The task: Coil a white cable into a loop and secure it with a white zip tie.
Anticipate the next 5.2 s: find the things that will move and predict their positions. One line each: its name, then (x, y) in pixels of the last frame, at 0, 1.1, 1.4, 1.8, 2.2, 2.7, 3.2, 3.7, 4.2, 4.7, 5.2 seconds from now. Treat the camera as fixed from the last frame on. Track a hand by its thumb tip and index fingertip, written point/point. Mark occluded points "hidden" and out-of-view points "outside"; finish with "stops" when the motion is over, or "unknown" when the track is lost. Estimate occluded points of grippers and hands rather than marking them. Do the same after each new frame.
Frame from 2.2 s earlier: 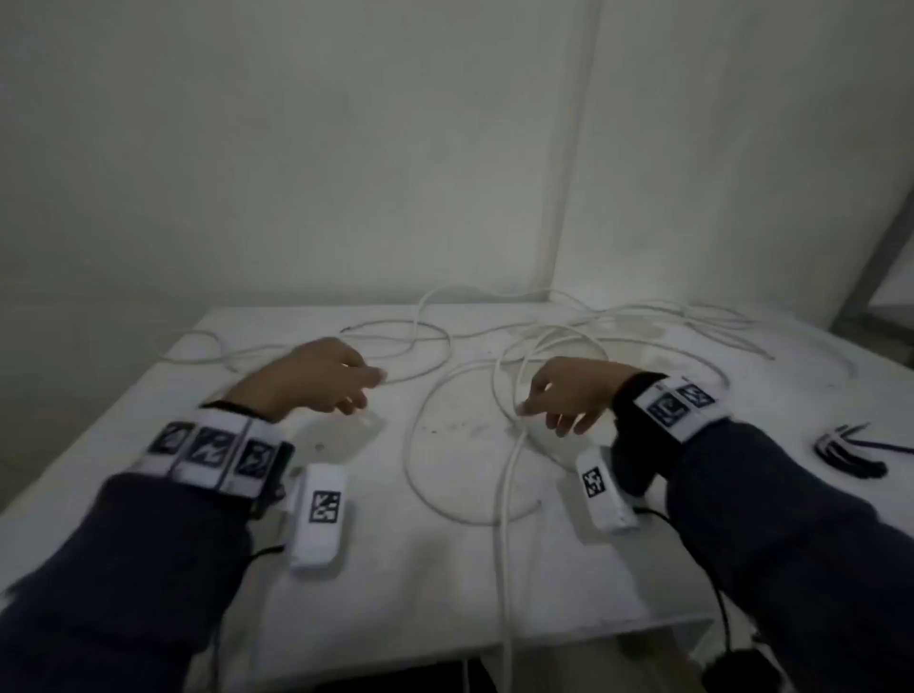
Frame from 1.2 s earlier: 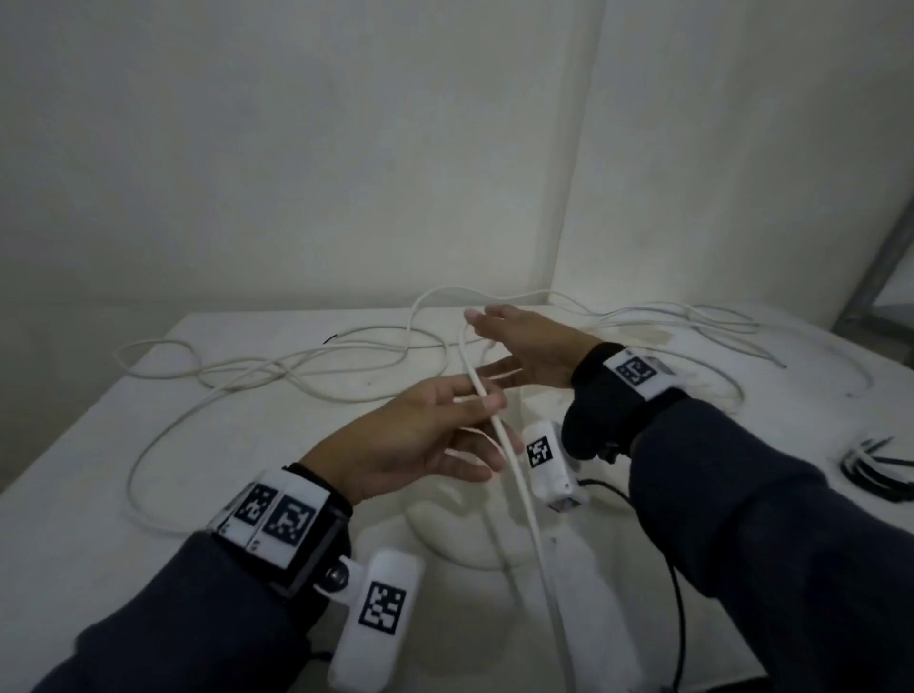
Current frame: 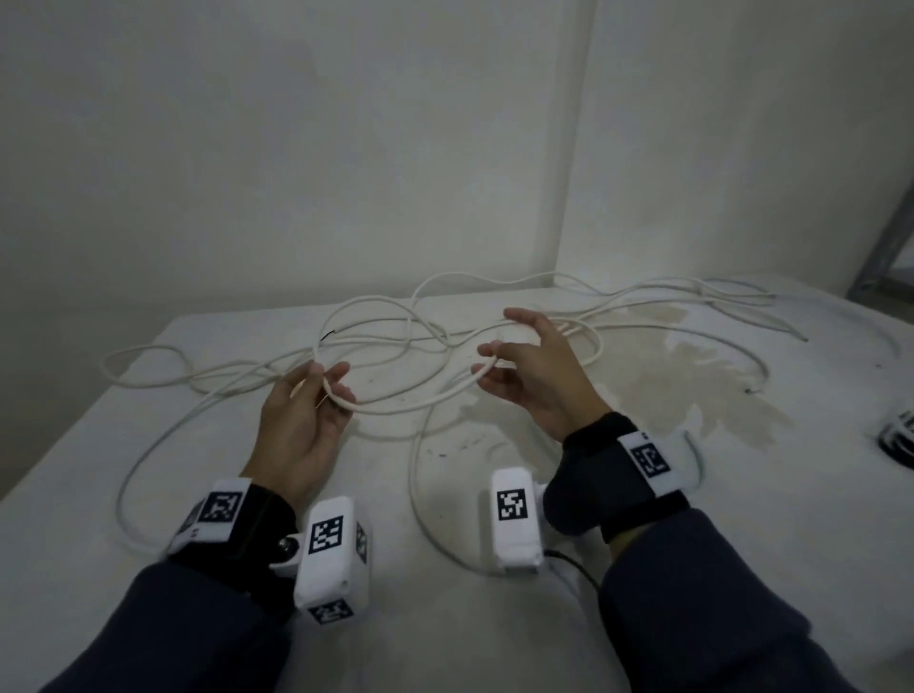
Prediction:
white cable: (407, 407) (432, 371) (432, 387) (424, 371) (431, 378) (390, 357) (399, 367) (408, 379) (427, 375) (425, 403) (406, 405)
left hand: (320, 367)/(324, 366) (381, 373)/(379, 369) (404, 381)/(403, 382) (389, 376)/(390, 376) (414, 391)/(402, 379) (399, 386)/(393, 377) (394, 381)/(403, 385) (368, 363)/(393, 373) (411, 383)/(433, 388) (401, 366)/(425, 360) (388, 367)/(395, 384)
right hand: (490, 346)/(498, 317) (412, 396)/(408, 385) (429, 368)/(441, 355) (431, 344)/(409, 332) (437, 349)/(426, 355) (414, 365)/(415, 360) (411, 396)/(415, 382) (431, 382)/(424, 355) (468, 331)/(443, 345) (420, 351)/(432, 370) (409, 383)/(398, 360)

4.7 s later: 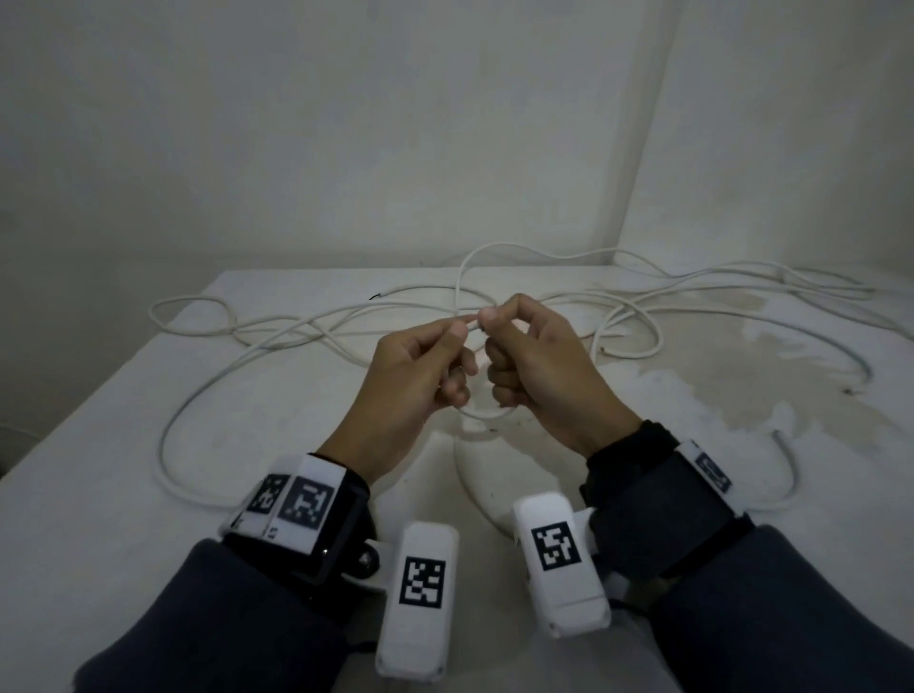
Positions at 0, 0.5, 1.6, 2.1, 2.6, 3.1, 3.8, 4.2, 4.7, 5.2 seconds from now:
white cable: (483, 369) (461, 369) (460, 379) (452, 387) (431, 363) (447, 358) (467, 382) (464, 380) (454, 371) (459, 361)
left hand: (459, 325)/(486, 320) (443, 326)/(454, 342) (449, 320)/(438, 340) (443, 318)/(428, 334) (383, 307)/(367, 336) (414, 314)/(405, 332) (446, 315)/(459, 330) (449, 332)/(453, 332) (449, 319)/(464, 323) (441, 300)/(468, 307)
right hand: (482, 310)/(494, 331) (466, 345)/(456, 319) (465, 349)/(467, 329) (466, 341)/(480, 293) (472, 365)/(482, 367) (480, 340)/(465, 322) (480, 350)/(474, 343) (481, 346)/(469, 335) (469, 362)/(463, 325) (477, 325)/(456, 347)

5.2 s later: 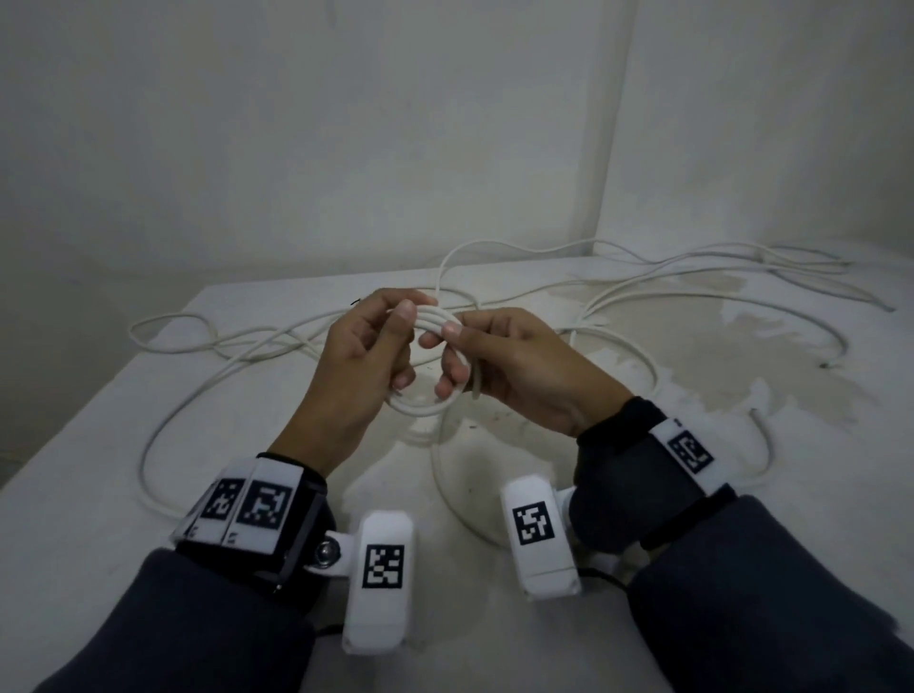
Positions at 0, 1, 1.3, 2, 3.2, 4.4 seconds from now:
white cable: (428, 360) (452, 297) (434, 319) (447, 346) (434, 337) (503, 272)
left hand: (407, 301)/(434, 306) (361, 279)/(370, 263) (372, 283)/(387, 256) (406, 315)/(447, 296) (414, 266)/(437, 286) (469, 334)/(490, 352)
right hand: (443, 324)/(424, 346) (507, 270)/(492, 279) (480, 294)/(466, 315) (458, 312)/(474, 290) (466, 272)/(473, 296) (556, 228)/(543, 257)

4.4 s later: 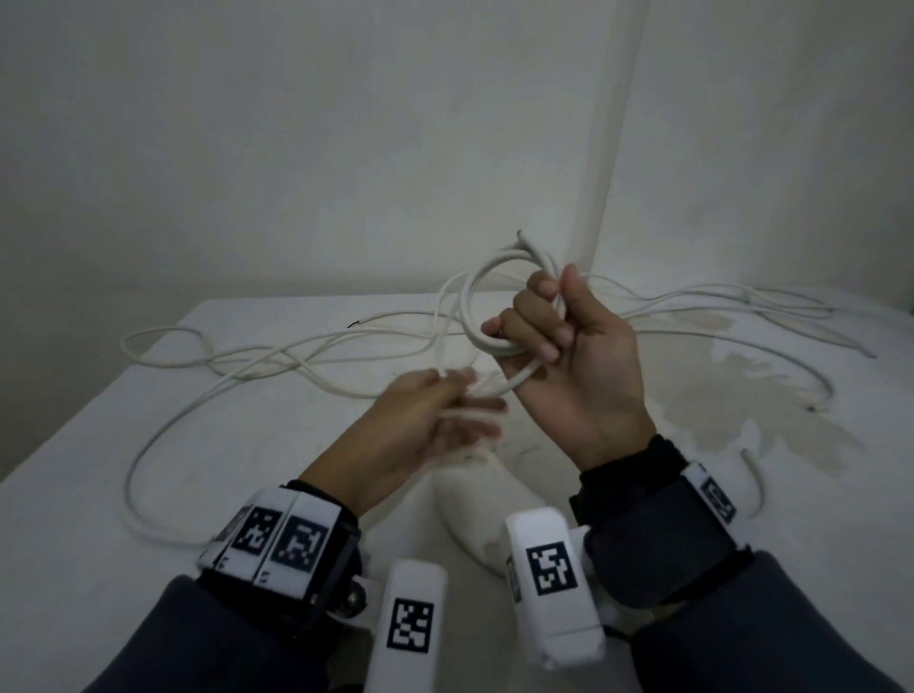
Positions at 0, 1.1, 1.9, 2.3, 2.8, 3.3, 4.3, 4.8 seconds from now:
white cable: (507, 307) (446, 381) (446, 389) (453, 403) (533, 428) (671, 443) (517, 427) (420, 449)
white zip tie: hidden hidden hidden hidden outside outside (654, 353) (414, 375)
left hand: (471, 365)/(490, 384) (421, 331)/(443, 317) (416, 340)/(446, 334) (429, 364)/(466, 348) (507, 376)/(528, 377) (643, 395)/(668, 400) (498, 367)/(519, 380) (402, 393)/(404, 403)
right hand: (560, 269)/(548, 296) (472, 322)/(464, 310) (447, 349)/(438, 331) (457, 356)/(453, 355) (536, 384)/(526, 380) outside (607, 329)/(594, 334) (400, 390)/(417, 392)

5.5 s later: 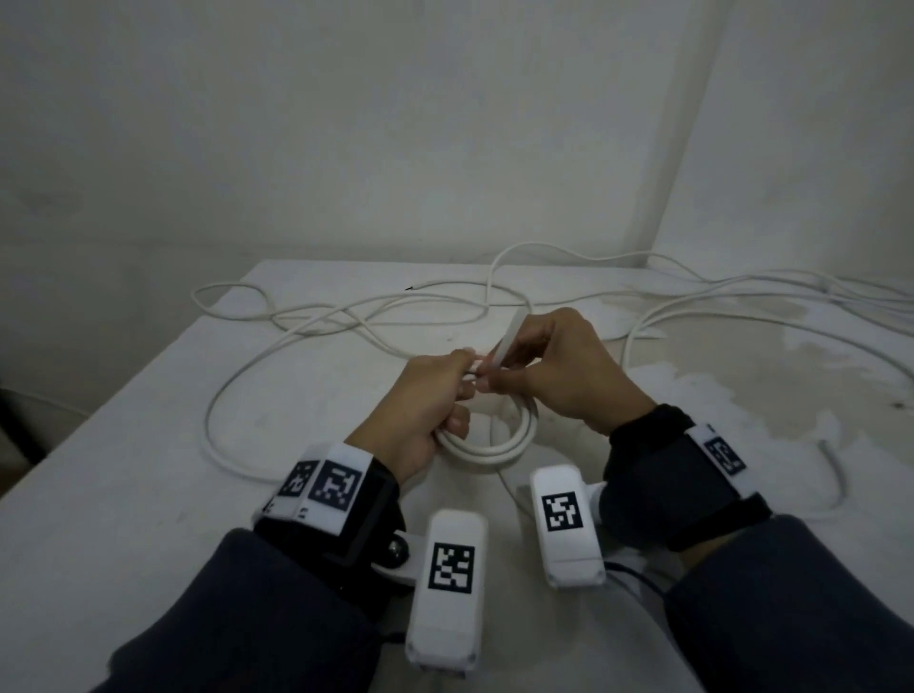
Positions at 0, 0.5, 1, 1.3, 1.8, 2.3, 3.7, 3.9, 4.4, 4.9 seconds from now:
white cable: (488, 420) (493, 415) (482, 404) (481, 397) (489, 399) (487, 398) (487, 410) (489, 412) (489, 419) (495, 428)
white zip tie: (503, 347) (509, 348) (493, 317) (492, 323) (485, 334) (490, 335) (501, 343) (499, 343) (504, 355) (513, 359)
left hand: (471, 348)/(486, 368) (475, 350)/(495, 364) (466, 337)/(479, 340) (461, 331)/(473, 325) (468, 331)/(479, 324) (468, 332)/(481, 328) (479, 329)/(493, 319) (479, 333)/(490, 320) (480, 349)/(496, 337) (493, 358)/(510, 352)
right hand: (474, 385)/(481, 366) (477, 379)/(489, 363) (483, 329)/(469, 325) (491, 307)/(483, 283) (489, 343)/(468, 300) (494, 348)/(467, 305) (498, 332)/(483, 309) (493, 335)/(482, 317) (489, 329)/(484, 324) (513, 317)/(507, 323)

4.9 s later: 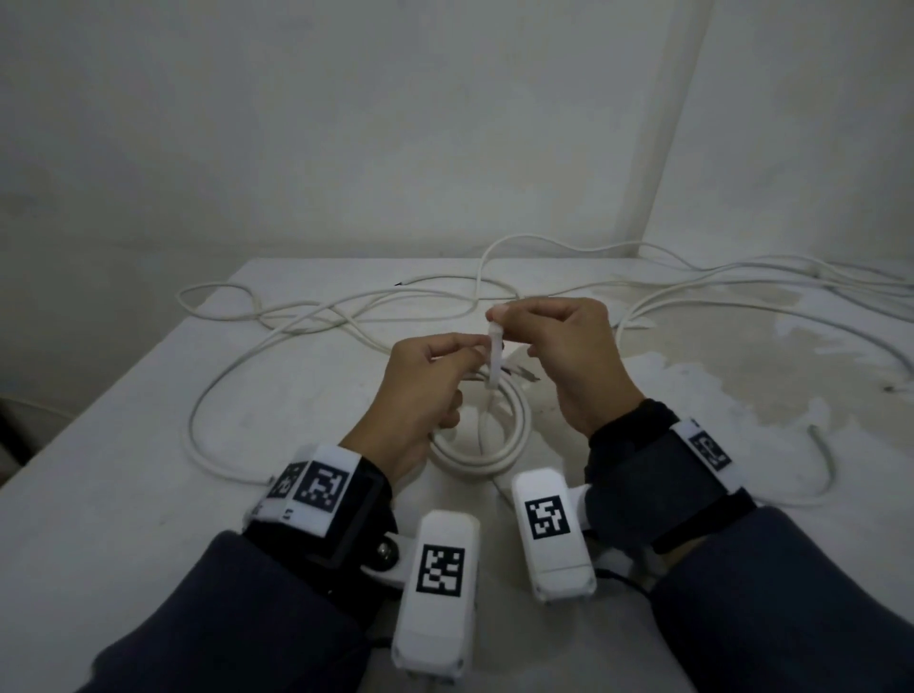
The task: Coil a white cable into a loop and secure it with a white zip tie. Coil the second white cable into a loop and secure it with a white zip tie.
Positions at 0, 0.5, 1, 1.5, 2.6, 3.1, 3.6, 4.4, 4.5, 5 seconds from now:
white cable: (483, 423) (472, 414) (484, 400) (483, 404) (572, 351) (851, 336) outside outside stops
white zip tie: (496, 353) (474, 344) (490, 328) (491, 332) (591, 272) (840, 278) hidden hidden hidden hidden
white cable: (745, 267) (745, 267) (745, 267) (745, 267) (745, 267) (745, 267) (737, 265) (489, 330) (479, 328) (470, 357)
left hand: (479, 352)/(496, 345) (457, 347)/(472, 375) (473, 337)/(493, 335) (463, 345)/(485, 351) (556, 288)/(569, 308) (790, 278)/(781, 298) (622, 346)/(606, 335) (490, 233)/(478, 211) (478, 236)/(468, 212) (409, 311)/(404, 282)
right hand: (498, 311)/(492, 316) (482, 310)/(473, 313) (487, 320)/(484, 314) (487, 326)/(489, 329) (581, 286)/(594, 283) (834, 337)/(830, 339) outside (619, 367)/(605, 370) (593, 361)/(591, 379) (623, 348)/(607, 320)

